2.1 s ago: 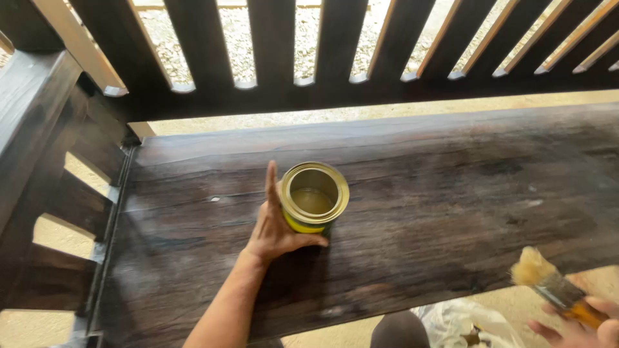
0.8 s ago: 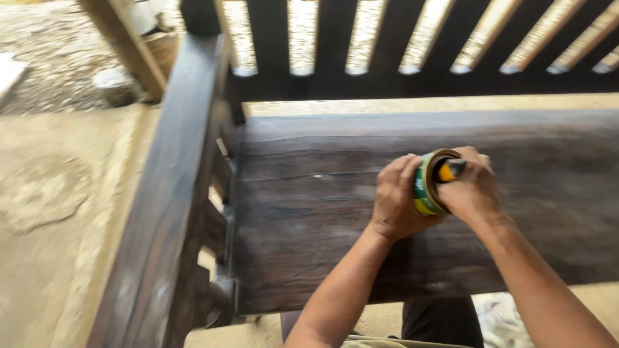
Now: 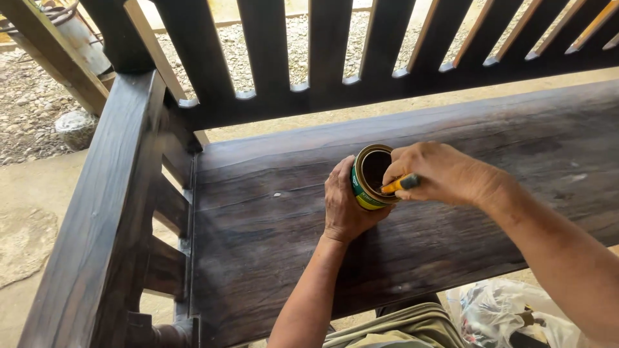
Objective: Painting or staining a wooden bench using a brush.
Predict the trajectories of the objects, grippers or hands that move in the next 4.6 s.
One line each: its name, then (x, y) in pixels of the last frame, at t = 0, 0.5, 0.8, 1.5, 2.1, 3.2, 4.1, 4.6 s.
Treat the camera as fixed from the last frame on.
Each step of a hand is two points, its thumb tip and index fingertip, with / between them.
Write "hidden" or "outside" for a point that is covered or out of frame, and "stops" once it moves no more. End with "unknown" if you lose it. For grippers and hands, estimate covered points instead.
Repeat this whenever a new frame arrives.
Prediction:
green and yellow varnish can: (374, 178) (375, 174) (376, 176) (362, 171) (486, 164) (462, 191) stops
paintbrush with orange handle: (395, 186) (403, 146) (422, 150) (499, 183) outside (244, 171) (228, 175) (217, 252)
left hand: (394, 202)/(351, 157) (390, 195)/(349, 155) (392, 197)/(354, 155) (384, 198)/(341, 155) (453, 152)/(470, 143) (166, 318)/(128, 329) (173, 318)/(143, 326) (176, 308)/(151, 311)
right hand: (396, 199)/(381, 184) (389, 154)/(402, 154) (407, 155)/(418, 156) (497, 180)/(493, 183) outside (236, 169)/(239, 175) (218, 173)/(219, 174) (204, 249)/(209, 249)

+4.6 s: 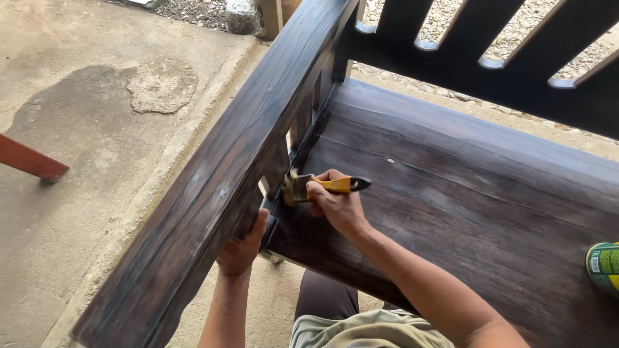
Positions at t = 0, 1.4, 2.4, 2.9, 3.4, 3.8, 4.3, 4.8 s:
paintbrush with orange handle: (321, 188) (333, 180) (322, 198) (313, 212) (314, 211) (317, 191) (321, 187) (315, 225)
left hand: (266, 213)/(252, 205) (269, 211)/(250, 204) (268, 210)/(241, 204) (268, 212)/(248, 207) (268, 214)/(246, 207) (266, 214)/(243, 205) (265, 212)/(243, 205) (262, 213)/(238, 202)
right hand: (313, 179)/(315, 182) (322, 179)/(326, 168) (310, 200)/(312, 190) (303, 209)/(308, 195) (309, 204)/(315, 195) (313, 181)/(319, 173) (311, 187)/(316, 178) (305, 224)/(307, 210)

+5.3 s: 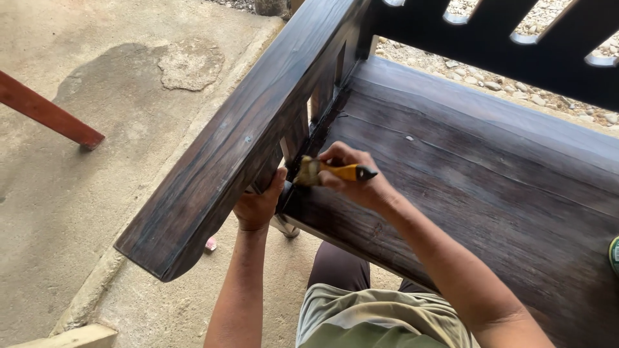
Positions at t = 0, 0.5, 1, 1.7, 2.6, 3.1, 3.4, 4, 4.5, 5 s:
paintbrush with orange handle: (332, 173) (363, 148) (337, 149) (327, 153) (356, 98) (377, 70) (411, 66) (385, 59) (384, 67) (370, 36)
left hand: (285, 172)/(263, 164) (285, 172)/(265, 164) (285, 170)/(263, 160) (284, 170)/(267, 168) (285, 177)/(268, 173) (285, 177)/(263, 169) (284, 178)/(262, 169) (285, 181)/(267, 174) (281, 182)/(270, 179) (278, 182)/(274, 172)
right hand: (319, 177)/(321, 162) (359, 145)/(355, 138) (330, 146)/(332, 151) (322, 149)/(325, 153) (349, 94)/(351, 98) (366, 65)/(369, 70) (403, 57)/(406, 61) (382, 49)/(381, 55) (385, 59)/(390, 64) (361, 43)/(371, 46)

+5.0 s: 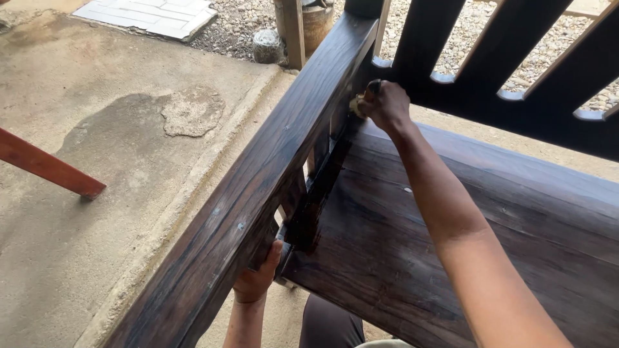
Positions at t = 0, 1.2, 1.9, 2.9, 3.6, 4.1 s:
paintbrush with orange handle: (367, 97) (382, 120) (381, 143) (384, 114) (380, 119) (377, 122)
left hand: (278, 246)/(273, 239) (282, 247)/(258, 239) (279, 249)/(261, 238) (276, 253)/(254, 240) (274, 251)/(243, 234) (276, 251)/(233, 234)
right hand: (358, 103)/(368, 106) (376, 114)/(377, 120) (374, 139)/(374, 143) (376, 104)/(377, 108) (377, 112)/(372, 114) (379, 115)/(373, 116)

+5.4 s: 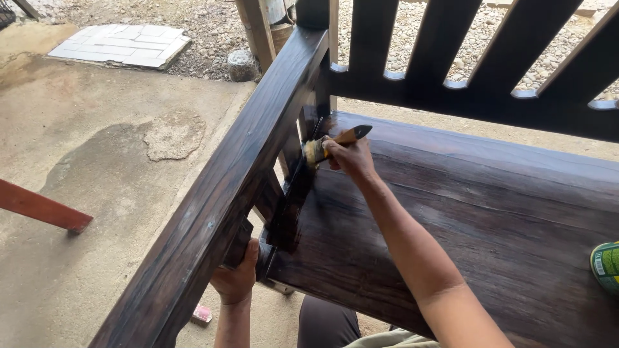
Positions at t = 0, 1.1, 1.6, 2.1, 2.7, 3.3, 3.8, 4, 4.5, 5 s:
paintbrush with orange handle: (334, 144) (325, 154) (330, 164) (327, 154) (324, 171) (341, 138) (327, 179) (313, 194) (308, 211) (311, 214)
left hand: (256, 243)/(232, 233) (256, 241)/(230, 231) (257, 240)/(232, 231) (255, 241)/(228, 229) (255, 239)/(229, 229) (255, 241)/(224, 229) (255, 236)/(220, 225) stops
right hand: (323, 141)/(328, 144) (315, 151)/(318, 156) (323, 159)/(326, 163) (322, 147)/(323, 151) (313, 168)/(317, 173) (343, 136)/(341, 140) (327, 174)/(323, 176) (312, 188)/(310, 191) (297, 203)/(298, 208) (303, 206)/(305, 210)

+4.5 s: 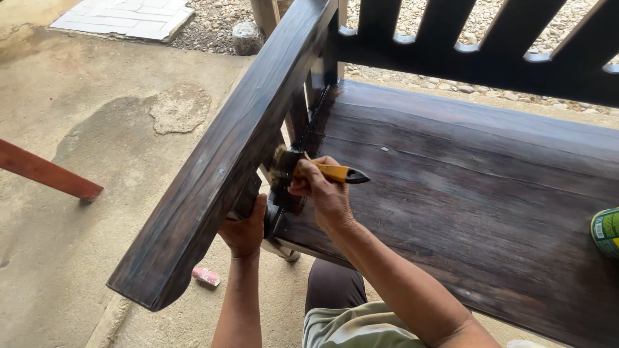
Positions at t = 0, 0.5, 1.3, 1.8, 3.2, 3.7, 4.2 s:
paintbrush with orange handle: (314, 169) (317, 173) (321, 160) (304, 196) (285, 190) (292, 191) (303, 210)
left hand: (265, 195)/(229, 185) (265, 200)/(232, 183) (258, 199)/(214, 189) (255, 197)/(209, 191) unknown
right hand: (304, 162)/(304, 167) (309, 165)/(311, 169) (317, 155)/(315, 158) (294, 197)/(303, 193) (278, 201)/(280, 194) (295, 200)/(298, 195) (314, 214)/(308, 207)

